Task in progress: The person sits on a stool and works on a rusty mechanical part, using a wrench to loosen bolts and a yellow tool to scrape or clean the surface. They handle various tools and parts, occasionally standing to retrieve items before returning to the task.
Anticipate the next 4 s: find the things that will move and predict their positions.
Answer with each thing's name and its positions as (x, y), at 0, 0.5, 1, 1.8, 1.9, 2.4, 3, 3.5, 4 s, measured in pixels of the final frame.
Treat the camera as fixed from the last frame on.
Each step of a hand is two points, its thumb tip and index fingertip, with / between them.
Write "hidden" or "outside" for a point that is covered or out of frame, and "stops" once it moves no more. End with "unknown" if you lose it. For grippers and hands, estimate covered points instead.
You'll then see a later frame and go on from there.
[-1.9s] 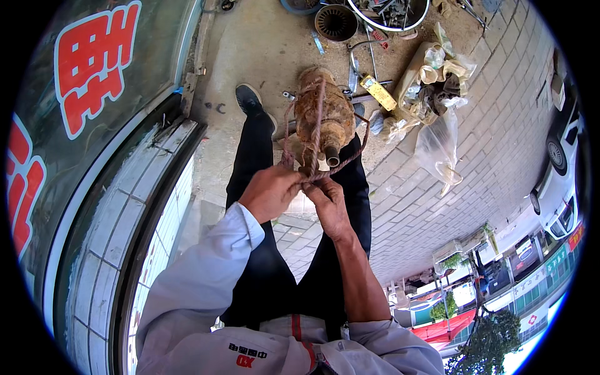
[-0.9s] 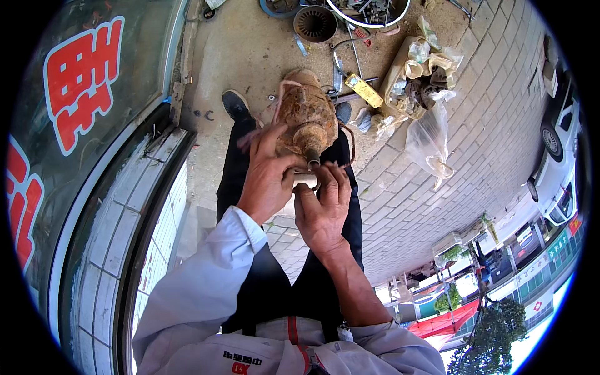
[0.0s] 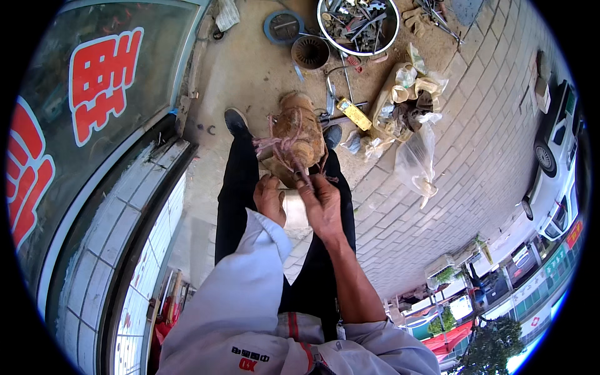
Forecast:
left hand: (274, 178)/(268, 173) (294, 172)/(292, 169) (247, 192)/(256, 194) (295, 214)/(299, 201) (302, 219)/(303, 205) (253, 199)/(259, 205) (307, 186)/(311, 189) (277, 195)/(282, 200) (281, 189)/(284, 188)
right hand: (302, 183)/(304, 183) (347, 168)/(341, 180) (323, 182)/(321, 182) (304, 210)/(308, 217) (302, 206)/(307, 214) (341, 163)/(336, 165) (321, 182)/(322, 173) (301, 180)/(314, 178) (308, 198)/(320, 190)

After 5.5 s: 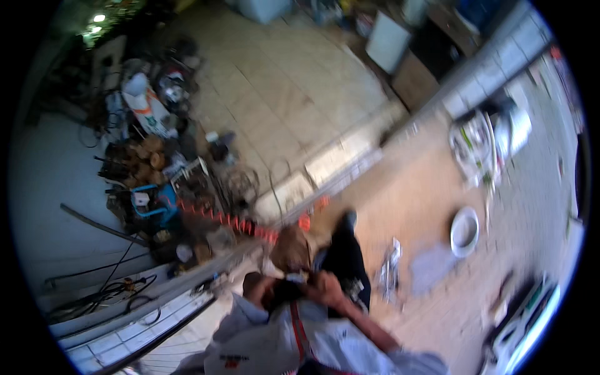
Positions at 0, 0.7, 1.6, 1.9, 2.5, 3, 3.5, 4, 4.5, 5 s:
rusty pump with rope: (292, 249) (319, 140) (211, 80) (194, 86) (182, 95) stops
left hand: (273, 283)/(273, 289) (316, 140)/(316, 150) (208, 78)/(210, 80) (190, 79)/(193, 81) (179, 89)/(181, 89) (177, 90)/(179, 90) (176, 92)/(180, 94) (226, 94)/(234, 100) (270, 69)/(280, 70) (299, 54)/(304, 53)
right hand: (300, 293)/(309, 288) (329, 135)/(337, 142) (210, 61)/(218, 59) (193, 65)/(200, 63) (181, 74)/(185, 72) (179, 76)/(183, 74) (179, 74)/(183, 73) (183, 55)/(185, 54) (193, 47)/(194, 47) (195, 78)/(195, 82)

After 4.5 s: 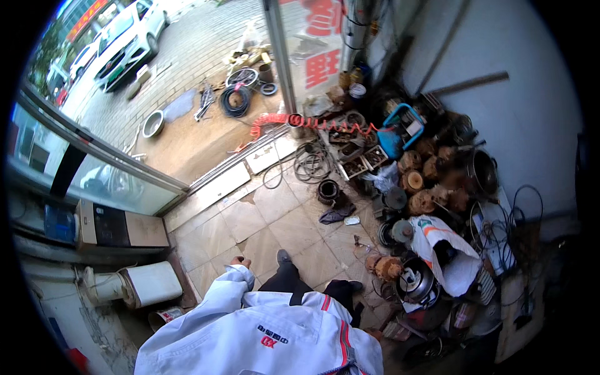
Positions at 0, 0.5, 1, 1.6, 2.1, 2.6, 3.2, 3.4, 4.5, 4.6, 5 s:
coil of black cable with red tie: (235, 100) (235, 100) (235, 100) (235, 100) (235, 100) (235, 100) (234, 99) (233, 102) (223, 114) (224, 111) (216, 104)
left hand: (248, 260)/(240, 258) (220, 275)/(218, 278) (208, 242)/(204, 247) (194, 224)/(192, 230) (168, 148)/(167, 152) (207, 97)/(209, 96) (213, 99)/(214, 101) (213, 99)/(215, 101) (212, 107)/(219, 105) (212, 102)/(219, 100) (209, 91)/(212, 88)
right hand: (365, 330)/(365, 332) (344, 265)/(349, 264) (316, 176)/(319, 178) (289, 155)/(294, 155) (264, 130)/(268, 134) (241, 93)/(249, 94) (242, 96)/(244, 85) (237, 100)/(241, 91) (210, 101)/(218, 102) (212, 98)/(220, 97) (241, 125)/(244, 125)

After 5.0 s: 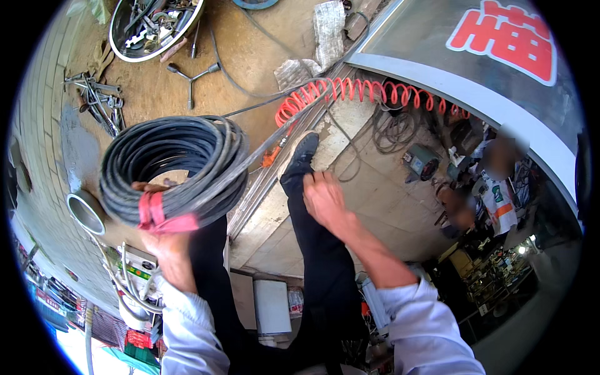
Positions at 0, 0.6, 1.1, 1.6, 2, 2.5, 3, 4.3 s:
coil of black cable with red tie: (173, 173) (166, 170) (170, 162) (239, 274) outside outside (453, 364) (447, 215)
orange spiral air hose: (337, 91) (353, 108) (382, 163) (424, 170) (411, 147) stops
left hand: (136, 199)/(135, 188) (126, 194)/(129, 176) (136, 187)/(146, 175) (219, 344)/(235, 344) outside outside outside (462, 214)/(459, 211)
right hand: (304, 188)/(307, 183) (305, 141)/(303, 133) (371, 218)/(368, 209) (450, 241)/(457, 234) (403, 279)/(405, 269) (423, 272)/(421, 267) (403, 288)/(400, 285) (403, 297)/(399, 299)

